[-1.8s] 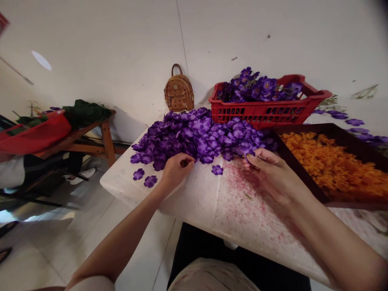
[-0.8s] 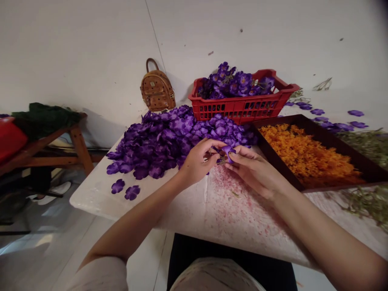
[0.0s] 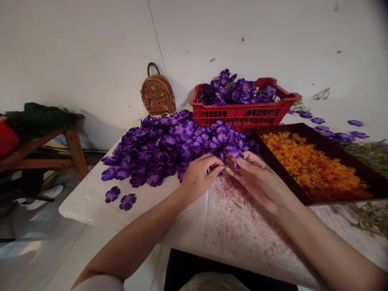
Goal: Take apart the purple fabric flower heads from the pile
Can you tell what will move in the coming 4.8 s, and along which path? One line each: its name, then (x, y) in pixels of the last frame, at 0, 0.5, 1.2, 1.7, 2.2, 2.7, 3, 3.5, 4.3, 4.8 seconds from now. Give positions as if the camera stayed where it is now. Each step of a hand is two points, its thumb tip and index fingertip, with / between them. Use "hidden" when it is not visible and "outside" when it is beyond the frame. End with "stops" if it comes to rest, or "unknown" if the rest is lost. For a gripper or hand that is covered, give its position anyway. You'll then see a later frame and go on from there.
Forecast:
purple flower sprig with green stem: (222, 171) (226, 174) (224, 173) (225, 173) (225, 173) (225, 173) (225, 176) (203, 174) (218, 180) (215, 175)
left hand: (222, 167)/(224, 170) (226, 165)/(227, 167) (224, 165)/(226, 167) (225, 166)/(227, 169) (224, 167)/(228, 171) (225, 167)/(227, 170) (225, 170)/(227, 174) (196, 161)/(204, 167) (223, 168)/(221, 176) (218, 165)/(218, 168)
right hand: (236, 159)/(244, 166) (233, 159)/(238, 168) (232, 162)/(237, 170) (231, 163)/(236, 172) (231, 164)/(237, 172) (229, 166)/(243, 174) (225, 168)/(239, 176) (230, 153)/(231, 153) (229, 166)/(226, 167) (228, 170)/(223, 172)

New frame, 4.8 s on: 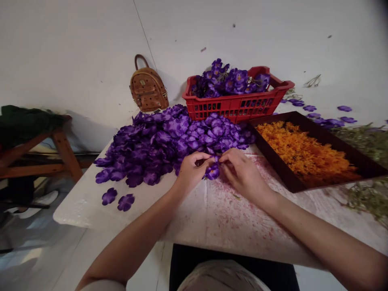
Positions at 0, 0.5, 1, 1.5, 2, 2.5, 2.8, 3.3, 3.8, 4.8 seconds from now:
left hand: (215, 158)/(214, 161) (210, 160)/(210, 162) (217, 151)/(227, 152) (227, 151)/(226, 153) (227, 153)/(227, 159) (220, 154)/(224, 143) (223, 155)/(221, 144) (223, 155)/(223, 148) (227, 153)/(224, 146) (228, 151)/(223, 158)
right hand: (225, 163)/(220, 165) (228, 160)/(228, 162) (235, 150)/(234, 151) (232, 150)/(233, 150) (231, 155)/(229, 160) (228, 153)/(232, 158) (232, 153)/(234, 158) (232, 154)/(233, 158) (230, 155)/(232, 159) (233, 149)/(236, 157)

